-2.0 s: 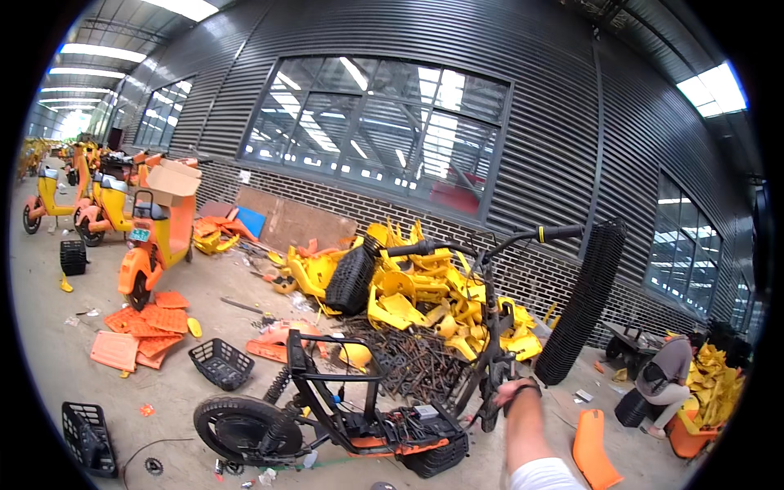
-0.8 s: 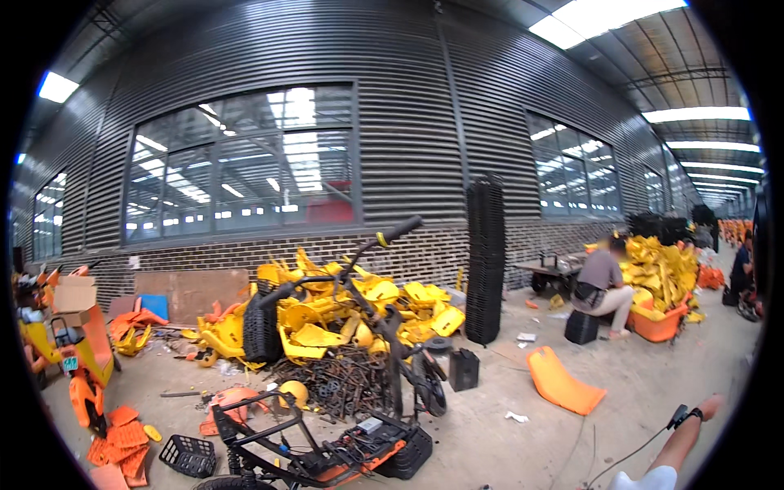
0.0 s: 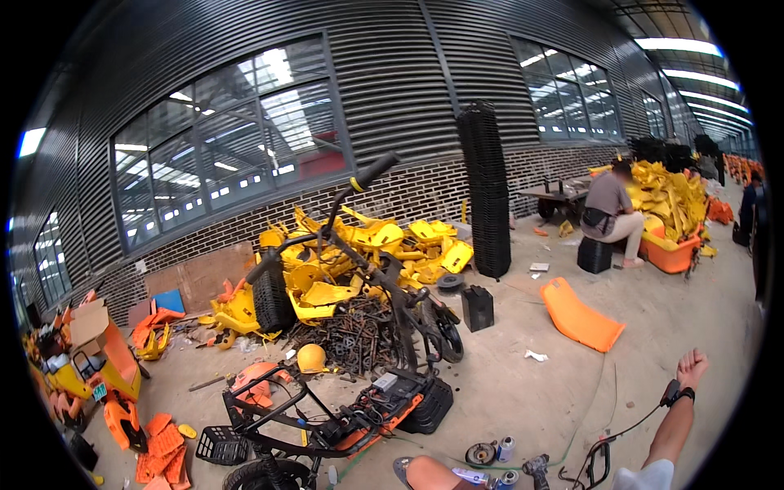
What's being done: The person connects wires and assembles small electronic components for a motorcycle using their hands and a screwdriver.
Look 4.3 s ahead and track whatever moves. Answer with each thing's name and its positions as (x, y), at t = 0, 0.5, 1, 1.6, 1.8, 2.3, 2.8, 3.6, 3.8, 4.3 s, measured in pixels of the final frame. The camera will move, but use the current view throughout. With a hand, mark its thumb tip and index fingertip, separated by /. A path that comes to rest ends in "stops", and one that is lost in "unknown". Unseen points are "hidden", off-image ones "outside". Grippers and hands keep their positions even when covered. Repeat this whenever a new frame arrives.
right hand: (697, 352)/(697, 361) (579, 344)/(586, 347) outside outside outside outside outside outside outside outside

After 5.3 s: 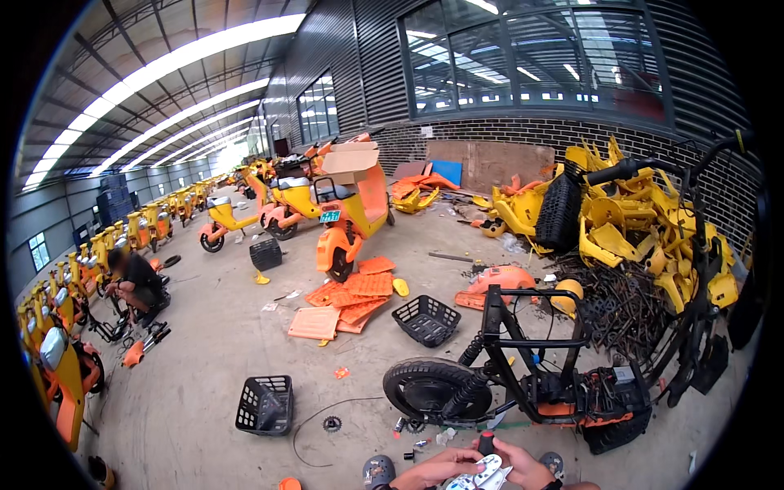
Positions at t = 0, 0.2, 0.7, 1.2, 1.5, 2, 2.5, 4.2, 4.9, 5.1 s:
white plastic housing with circuit board: (483, 475) (477, 479) (478, 480) (478, 477) (475, 477) (484, 472) (467, 459) stops
red and black screwdriver: (486, 450) (484, 450) (490, 452) (497, 454) (495, 452) (513, 447) (516, 437) (515, 447) stops
left hand: (483, 469)/(488, 467) (482, 465)/(486, 466) (481, 465)/(485, 465) (482, 459)/(485, 458) (476, 461)/(478, 461) (481, 453)/(482, 456) (460, 440)/(461, 441) (462, 437)/(465, 439) stops
right hand: (488, 446)/(481, 449) (491, 439)/(473, 444) (493, 442)/(483, 442) (495, 441)/(488, 442) (492, 443)/(489, 438) (512, 428)/(508, 426) (513, 430)/(514, 422) (520, 425)/(514, 425) (513, 426)/(507, 427) (512, 429)/(506, 429)

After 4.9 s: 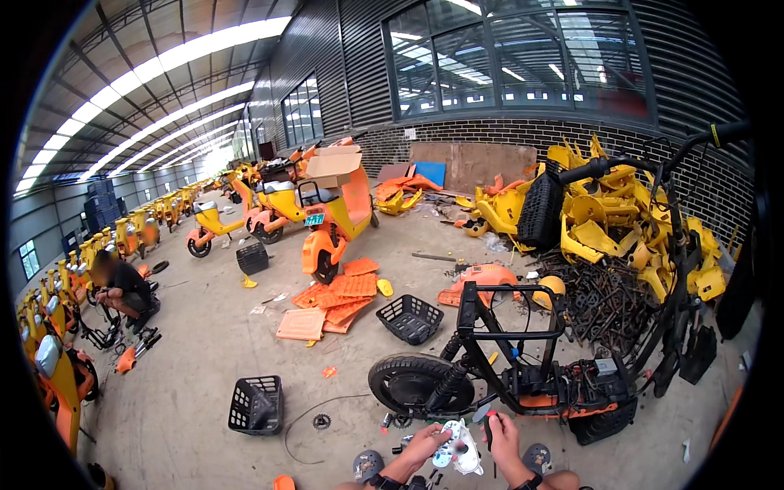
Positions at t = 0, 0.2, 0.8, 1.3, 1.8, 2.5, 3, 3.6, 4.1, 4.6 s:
white plastic housing with circuit board: (458, 447) (455, 447) (458, 444) (476, 443) (464, 454) (447, 446) (450, 442) (429, 452) stops
red and black screwdriver: (491, 441) (493, 441) (511, 435) (530, 437) (503, 432) (500, 427) (497, 410) (457, 439) (453, 441) (460, 434)
left hand: (450, 431)/(454, 434) (448, 432)/(453, 434) (449, 427)/(452, 428) (473, 427)/(475, 428) (461, 440)/(461, 433) (442, 436)/(442, 428) (438, 427)/(439, 424) (422, 426)/(428, 426) (419, 427)/(426, 432) (416, 423)/(421, 421)
right hand: (494, 417)/(488, 419) (493, 420)/(488, 420) (519, 412)/(513, 409) (542, 409)/(539, 407) (493, 429)/(500, 423) (540, 413)/(526, 417) (529, 411)/(516, 415) (464, 459)/(452, 445) (452, 442)/(444, 447) (450, 448)/(449, 439)

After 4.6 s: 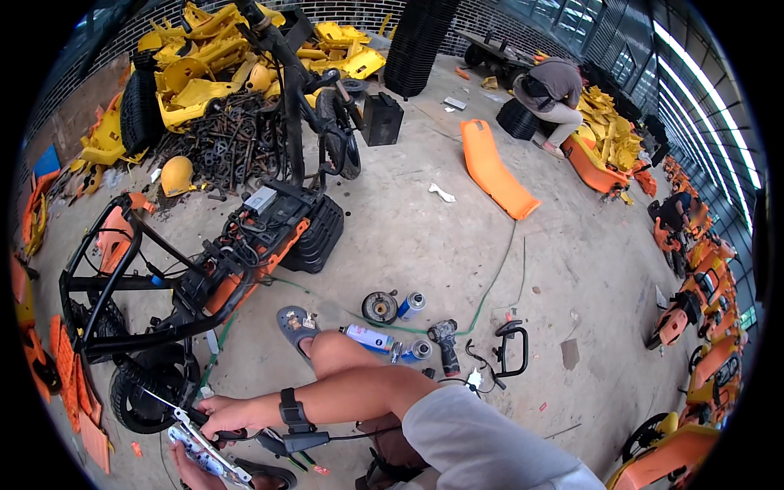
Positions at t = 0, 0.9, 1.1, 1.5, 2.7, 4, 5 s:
white plastic housing with circuit board: (207, 452) (203, 454) (195, 450) (185, 453) (196, 447) (339, 435) (339, 441)
red and black screwdriver: (196, 418) (201, 426) (208, 422) (219, 419) (224, 409) hidden (359, 413)
left hand: (175, 444)/(177, 433) (176, 451)/(173, 441) (177, 449)/(171, 441) (176, 449)/(175, 444) (186, 438)/(187, 432) (337, 435)/(335, 431) (335, 443)/(331, 442)
right hand: (206, 442)/(199, 428) (222, 449)/(208, 434) (228, 448)/(212, 434) (225, 441)/(219, 433) (219, 423)/(220, 429) (399, 401)/(403, 395) (385, 333)/(384, 340)

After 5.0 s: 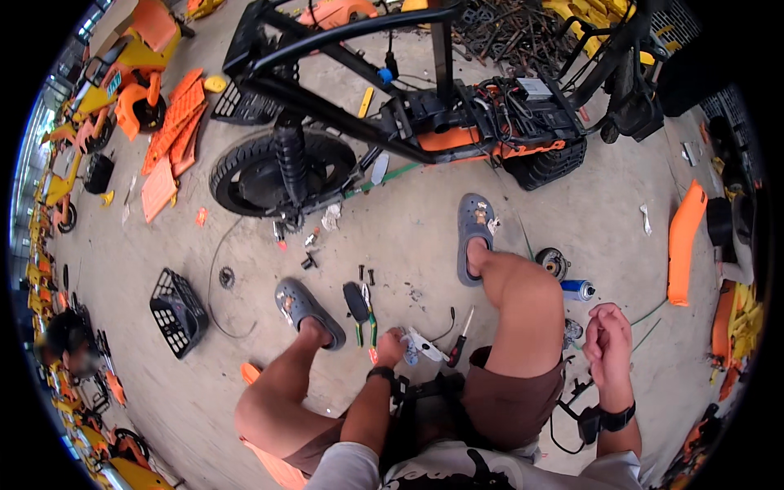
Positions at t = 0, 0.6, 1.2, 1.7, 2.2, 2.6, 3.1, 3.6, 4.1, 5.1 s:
small dark connector piece: hidden hidden hidden hidden (237, 344) (246, 347) (263, 343) (272, 335) (275, 344) hidden
left hand: (405, 340)/(401, 335) (349, 313)/(344, 312) (260, 271)/(266, 278) (35, 257)/(37, 245) (216, 348)/(231, 333) (240, 355)/(249, 338) (248, 350)/(258, 331) (261, 341)/(268, 318) (264, 348)/(283, 344) (315, 336)/(327, 326)
right hand: (596, 314)/(587, 317) (494, 320)/(478, 322) (595, 345)/(574, 333) unknown

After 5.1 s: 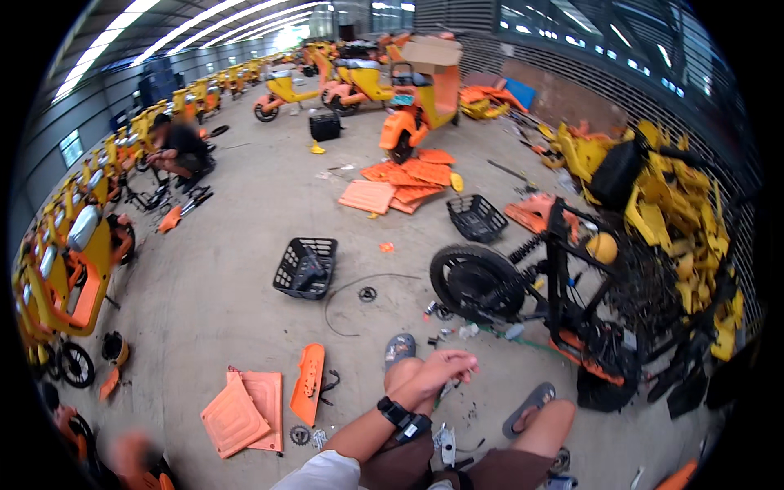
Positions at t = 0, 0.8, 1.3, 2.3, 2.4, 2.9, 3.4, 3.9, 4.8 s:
small dark connector piece: hidden hidden hidden (481, 353) (491, 345) hidden hidden hidden (488, 381)
left hand: (472, 361)/(475, 363) (457, 359)/(461, 357) (449, 358)/(454, 355) (473, 364)/(479, 363) (488, 357)/(492, 356) (494, 369)/(498, 363) (484, 376)/(487, 371) (480, 379)/(486, 371) (486, 382)/(488, 374)

